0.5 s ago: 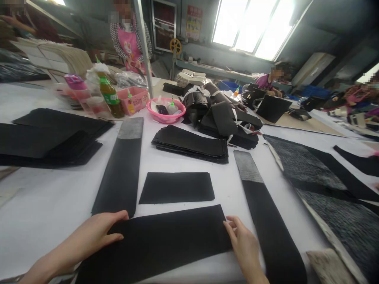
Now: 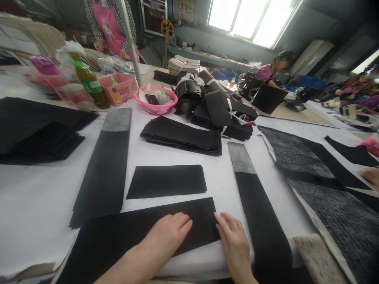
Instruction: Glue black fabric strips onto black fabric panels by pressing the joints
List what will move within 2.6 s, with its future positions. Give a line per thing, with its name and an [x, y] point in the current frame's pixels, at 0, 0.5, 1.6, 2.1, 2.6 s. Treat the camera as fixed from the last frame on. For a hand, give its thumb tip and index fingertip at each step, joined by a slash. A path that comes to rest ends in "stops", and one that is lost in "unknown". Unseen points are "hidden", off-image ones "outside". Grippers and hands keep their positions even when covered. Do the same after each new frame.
long black fabric panel: [142, 235] [143, 236] [149, 222] [178, 217] [172, 189]
left hand: [178, 227]/[191, 222] [209, 213]/[213, 207] [200, 218]/[205, 211] [149, 227]/[153, 217] [119, 192]/[114, 193]

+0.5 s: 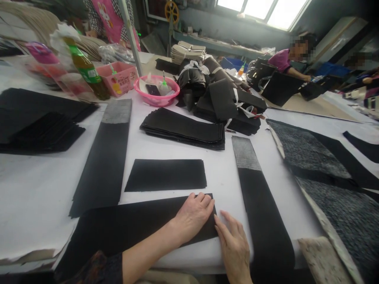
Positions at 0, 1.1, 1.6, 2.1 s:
long black fabric panel: [139, 229] [147, 215] [174, 213] [168, 184]
left hand: [208, 209]/[212, 204] [198, 213]/[204, 207] [144, 221]/[149, 211] [113, 185]/[109, 186]

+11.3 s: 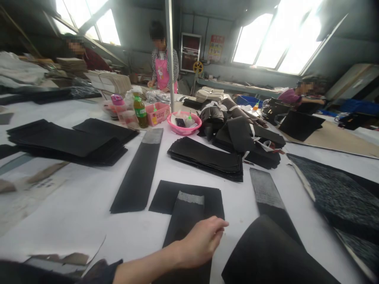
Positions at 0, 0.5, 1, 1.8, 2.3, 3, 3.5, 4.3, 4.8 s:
long black fabric panel: hidden [212, 230] [214, 241] [192, 236] [184, 229] [185, 224] [185, 223] stops
left hand: [225, 234]/[233, 228] [195, 238]/[207, 235] [198, 245]/[209, 236] unknown

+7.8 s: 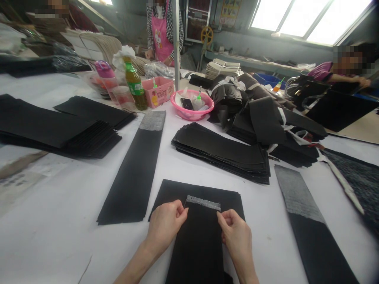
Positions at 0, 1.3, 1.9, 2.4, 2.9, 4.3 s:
long black fabric panel: [198, 248] [199, 250] [199, 255] [199, 256] [198, 260] [194, 264]
left hand: [185, 208]/[181, 218] [186, 208]/[181, 217] [187, 214]/[195, 207] [189, 216]/[199, 206] [187, 216]/[198, 205] [192, 205]/[191, 209]
right hand: [219, 212]/[221, 223] [219, 213]/[221, 224] [220, 213]/[224, 222] [224, 213]/[226, 220] [219, 225]/[211, 215] [210, 205]/[208, 202]

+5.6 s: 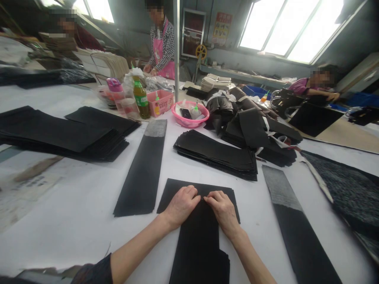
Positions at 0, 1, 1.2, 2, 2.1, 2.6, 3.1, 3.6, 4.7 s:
left hand: [197, 198]/[199, 199] [198, 202]/[202, 198] [197, 202]/[203, 197] [198, 203]/[206, 197] [198, 203]/[206, 197] [198, 204]/[209, 198] [198, 204]/[211, 198] stops
right hand: [209, 199]/[205, 201] [208, 203]/[205, 201] [210, 203]/[206, 201] [214, 203]/[209, 201] [215, 203]/[210, 201] [216, 203]/[213, 202] [217, 203]/[213, 203] [221, 204]/[217, 203] [225, 205]/[217, 202]

